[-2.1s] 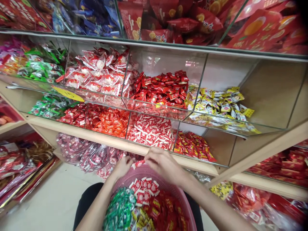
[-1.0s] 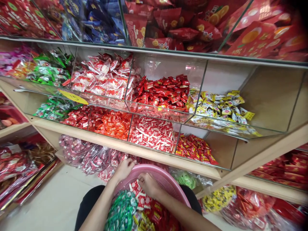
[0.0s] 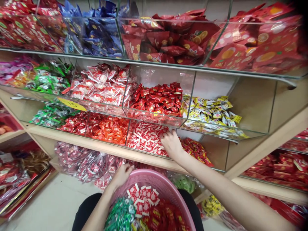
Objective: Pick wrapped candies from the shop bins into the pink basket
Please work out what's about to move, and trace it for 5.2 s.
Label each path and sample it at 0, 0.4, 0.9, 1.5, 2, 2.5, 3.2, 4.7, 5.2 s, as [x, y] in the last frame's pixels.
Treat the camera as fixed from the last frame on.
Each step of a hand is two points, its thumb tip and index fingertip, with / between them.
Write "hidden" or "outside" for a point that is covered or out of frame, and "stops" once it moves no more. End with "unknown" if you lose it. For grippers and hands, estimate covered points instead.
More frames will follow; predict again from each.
red and white wrapped candy: hidden [156, 148] [141, 189] [138, 189] hidden hidden hidden hidden hidden
red and white wrapped candy: hidden hidden hidden hidden hidden [150, 137] [139, 181] [136, 189] [136, 189]
right hand: [164, 141]/[164, 142] [157, 150]/[156, 153] [143, 189]/[142, 192] [141, 189]/[140, 189] [148, 137]/[148, 136] [148, 137]/[149, 135] [140, 186]/[140, 180] [146, 138]/[150, 137] [146, 140]/[147, 138]

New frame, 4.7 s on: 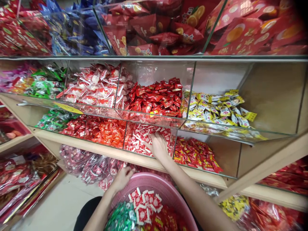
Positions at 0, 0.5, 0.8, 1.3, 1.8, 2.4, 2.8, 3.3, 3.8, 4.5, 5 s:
pink plastic basket: [151, 209] [150, 210] [152, 216] [150, 217] [151, 217] [151, 212] [151, 208] [151, 210] [151, 217] stops
red and white wrapped candy: hidden hidden [144, 141] [141, 188] [143, 192] [145, 193] [145, 193] [145, 193] [145, 193] hidden hidden
red and white wrapped candy: hidden hidden hidden hidden hidden hidden hidden [142, 136] [133, 162] [147, 197] [143, 200]
right hand: [145, 140]/[150, 139] [145, 142]/[147, 141] [144, 142]/[144, 139] [142, 193]/[141, 186] [148, 192]/[144, 190] [141, 152]/[140, 151] [140, 135]/[144, 133] [141, 137]/[142, 133] [137, 167]/[135, 158] [150, 214]/[148, 201] [144, 214]/[141, 199]

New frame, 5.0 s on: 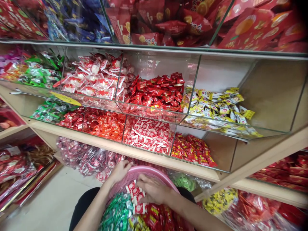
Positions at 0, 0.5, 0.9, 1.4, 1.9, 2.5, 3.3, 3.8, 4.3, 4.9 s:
red and white wrapped candy: hidden hidden [141, 133] [143, 184] [142, 184] [142, 184] [142, 184] [142, 184] [142, 184] hidden
red and white wrapped candy: hidden hidden hidden hidden hidden hidden hidden [141, 139] [137, 141] [142, 184]
right hand: [140, 203]/[138, 190] [138, 135]/[139, 129] [138, 134]/[140, 130] [145, 191]/[143, 181] [146, 197]/[145, 187] [139, 142]/[139, 134] [139, 141]/[139, 135] [140, 144]/[138, 135] [136, 147]/[134, 138] [149, 191]/[145, 180]

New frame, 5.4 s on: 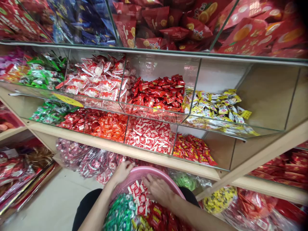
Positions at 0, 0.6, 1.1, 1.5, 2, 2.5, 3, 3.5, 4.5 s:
red and white wrapped candy: hidden hidden hidden [143, 140] [141, 140] [147, 183] [141, 186] hidden hidden
red and white wrapped candy: hidden hidden hidden hidden hidden hidden hidden [140, 139] [142, 173]
right hand: [146, 193]/[141, 178] [144, 143]/[144, 139] [144, 140]/[145, 138] [143, 144]/[144, 140] [139, 146]/[141, 142] [151, 186]/[151, 184] [140, 182]/[142, 178] [135, 140]/[142, 142] [142, 179]/[141, 172]

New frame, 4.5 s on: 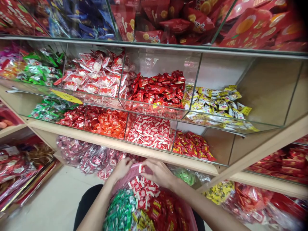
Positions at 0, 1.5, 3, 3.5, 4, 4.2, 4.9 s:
red and white wrapped candy: hidden hidden [146, 137] [146, 151] [154, 180] stops
right hand: [142, 175]/[141, 168] [147, 136]/[147, 134] [146, 139]/[143, 135] [146, 154]/[140, 147] [160, 178]/[155, 182] [159, 179]/[154, 183] [146, 160]/[142, 161]

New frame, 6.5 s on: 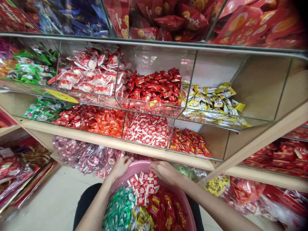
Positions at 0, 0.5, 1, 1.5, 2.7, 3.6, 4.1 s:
red and white wrapped candy: [152, 174] [156, 179] [154, 180] [155, 180] [155, 180] hidden hidden
red and white wrapped candy: hidden hidden hidden hidden [149, 135] [151, 180] [147, 178]
right hand: [152, 168]/[152, 172] [159, 174]/[156, 175] [156, 177]/[155, 179] [143, 142]/[143, 143] [149, 143]/[149, 139] [157, 190]/[154, 186] [150, 183]/[152, 184]

